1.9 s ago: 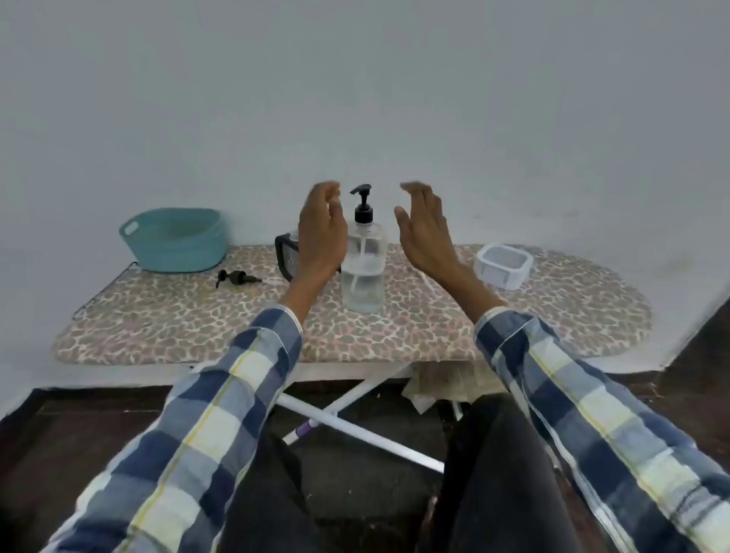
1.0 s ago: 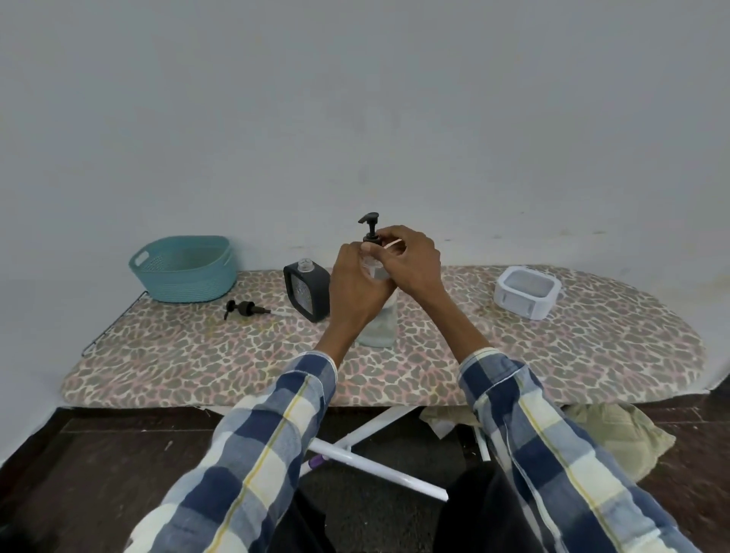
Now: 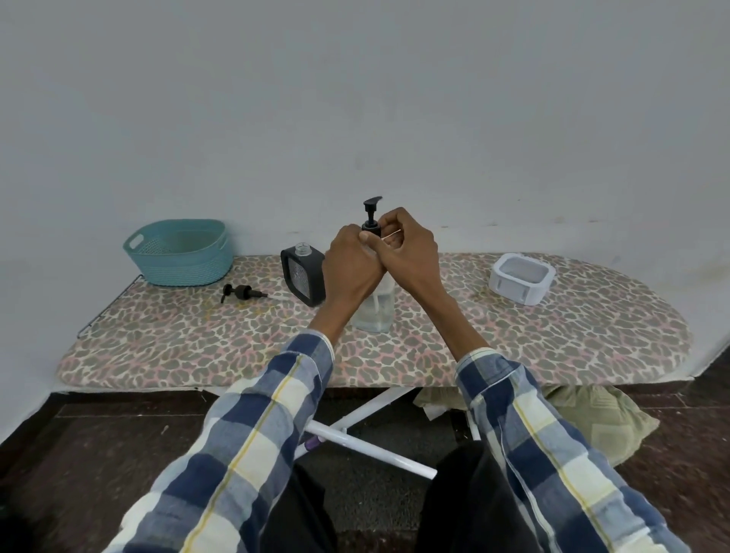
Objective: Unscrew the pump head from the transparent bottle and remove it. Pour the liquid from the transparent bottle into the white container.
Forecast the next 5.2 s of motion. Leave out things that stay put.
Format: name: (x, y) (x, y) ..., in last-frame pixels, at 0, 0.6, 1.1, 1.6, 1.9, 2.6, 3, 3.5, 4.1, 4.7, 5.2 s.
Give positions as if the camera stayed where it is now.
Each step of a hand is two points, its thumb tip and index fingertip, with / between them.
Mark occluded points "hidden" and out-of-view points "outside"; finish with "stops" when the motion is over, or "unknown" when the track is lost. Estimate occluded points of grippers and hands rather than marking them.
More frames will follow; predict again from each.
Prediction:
transparent plastic bottle: (376, 292) (375, 293) (376, 293) (375, 294) (374, 294) (374, 292) (375, 290) (418, 294) (426, 295) (403, 290) (382, 288)
black pump head with long tube: (371, 226) (371, 230) (371, 229) (372, 228) (370, 228) (385, 181) (412, 152) (520, 169) (549, 189) (523, 226) (456, 267)
left hand: (376, 239)/(366, 248) (392, 244)/(376, 240) (390, 245)/(375, 242) (387, 245)/(375, 243) (377, 244)/(371, 244) (400, 239)/(374, 250) (401, 243)/(374, 249) (459, 292)/(439, 263) (465, 297)/(444, 265) (440, 272)/(410, 257) (406, 256)/(378, 248)
right hand: (364, 233)/(378, 227) (377, 235)/(378, 222) (376, 233)/(378, 222) (378, 236)/(376, 224) (366, 238)/(372, 228) (379, 187)/(386, 182) (408, 153)/(411, 154) (522, 170)/(514, 178) (549, 189)/(541, 197) (527, 221)/(517, 235) (462, 270)/(468, 270)

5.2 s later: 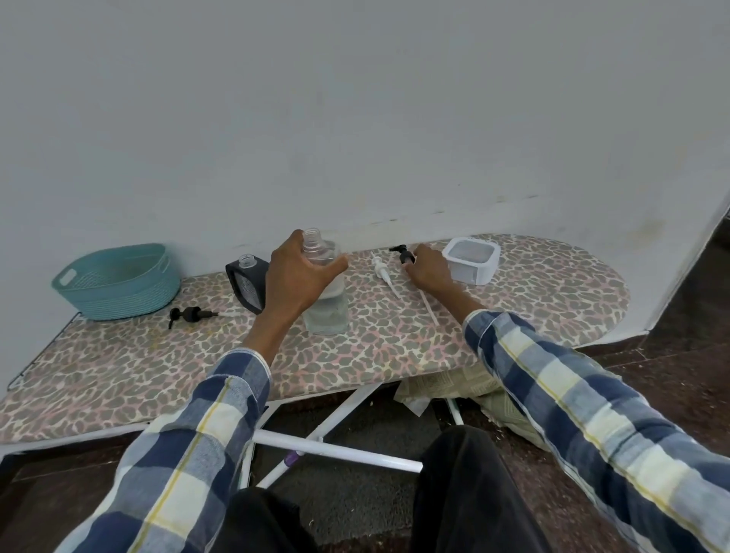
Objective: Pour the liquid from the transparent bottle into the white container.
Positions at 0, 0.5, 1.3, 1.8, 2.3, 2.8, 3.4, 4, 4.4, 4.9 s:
transparent plastic bottle: (324, 288) (322, 289) (321, 293) (312, 293) (312, 293) (319, 286) (325, 286) (349, 286) (342, 285) (340, 283)
white square container: (471, 260) (471, 260) (458, 263) (340, 235) (246, 264) (254, 306) (264, 310) (263, 313) stops
left hand: (346, 253)/(318, 249) (345, 251)/(313, 253) (345, 256)/(312, 239) (273, 217)/(263, 211) (225, 256)/(225, 258) (235, 296)/(237, 289) (264, 302)/(251, 300) (264, 308)/(254, 294) stops
right hand: (411, 260)/(419, 259) (437, 257)/(454, 234) (450, 286)/(486, 248) (325, 267)/(367, 196) (272, 299)/(314, 215) (303, 309)/(337, 267) (305, 305)/(330, 268) (352, 313)/(346, 263) (352, 315)/(342, 265) (353, 313)/(341, 262)

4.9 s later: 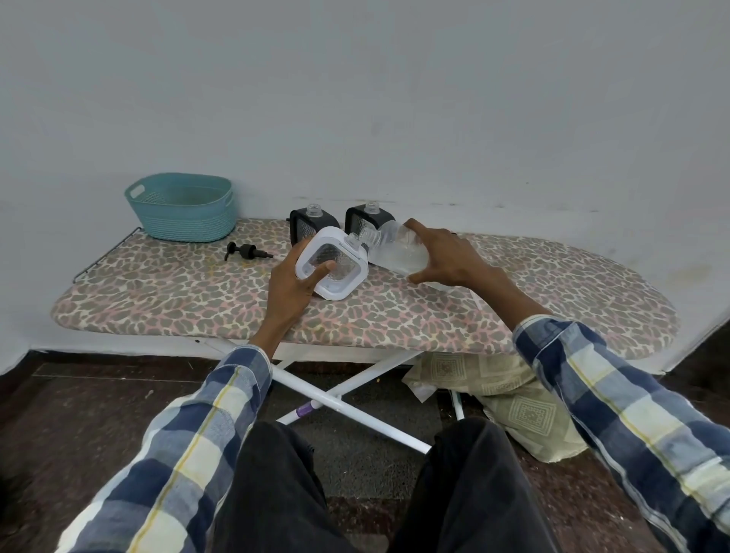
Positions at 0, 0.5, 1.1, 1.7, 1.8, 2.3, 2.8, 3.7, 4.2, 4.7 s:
transparent plastic bottle: (401, 251) (402, 248) (401, 247) (401, 246) (402, 246) (403, 242) (403, 240) stops
right hand: (407, 282)/(406, 230) (409, 278)/(407, 226) (407, 279)/(404, 226) (411, 276)/(405, 225) (412, 275)/(406, 225) (418, 269)/(404, 222) (423, 265)/(406, 219) (424, 259)/(405, 214) stops

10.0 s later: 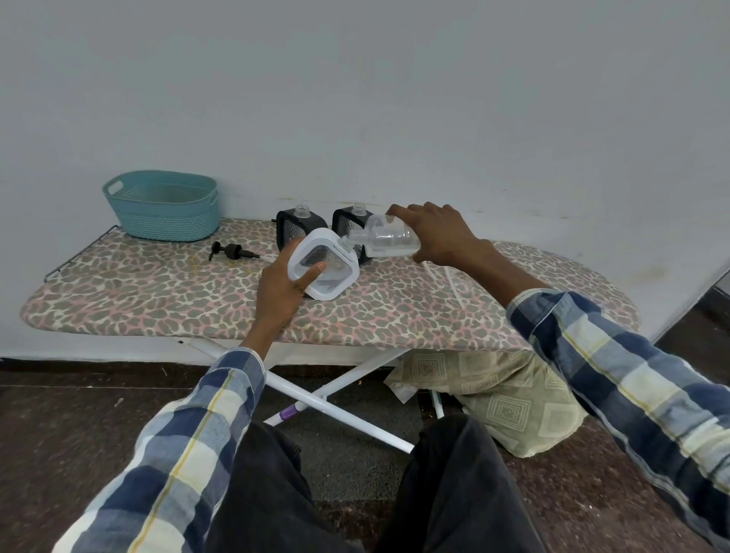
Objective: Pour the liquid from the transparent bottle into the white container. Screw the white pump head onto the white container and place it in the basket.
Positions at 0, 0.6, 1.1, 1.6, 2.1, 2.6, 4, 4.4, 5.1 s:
white pump head: hidden hidden hidden hidden hidden (426, 253) (416, 241) (416, 256) (403, 213)
left hand: (323, 261)/(312, 238) (324, 261)/(315, 239) (324, 262)/(312, 241) (325, 262)/(313, 241) (319, 257)/(303, 260) (322, 259)/(313, 259) (327, 267)/(312, 253) (328, 266)/(313, 254) (326, 258)/(308, 237)
right hand: (415, 257)/(393, 214) (417, 257)/(394, 214) (418, 254)/(394, 212) (415, 254)/(392, 213) (375, 260)/(397, 224) (364, 256)/(400, 234) (418, 247)/(417, 233) (419, 264)/(420, 256) (396, 209)/(411, 216)

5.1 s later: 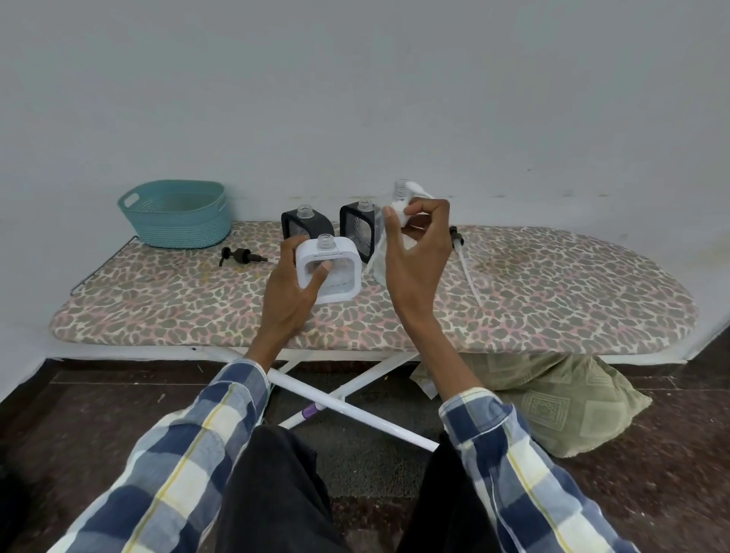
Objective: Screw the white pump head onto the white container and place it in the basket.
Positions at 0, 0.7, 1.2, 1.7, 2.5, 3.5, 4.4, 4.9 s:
white pump head: (400, 210) (336, 199) (322, 232) (324, 234) (325, 237) (322, 236) stops
left hand: (327, 261)/(308, 240) (348, 249)/(326, 253) (342, 254)/(333, 244) (341, 255)/(328, 247) (340, 253)/(322, 255) (336, 255)/(326, 248) (327, 261)/(320, 256) (315, 253)/(309, 258)
right hand: (393, 206)/(410, 212) (332, 207)/(346, 205) (328, 242)/(339, 234) (329, 244)/(335, 215) (321, 249)/(334, 237) (320, 244)/(326, 226) (317, 247)/(325, 234) (305, 248)/(319, 237)

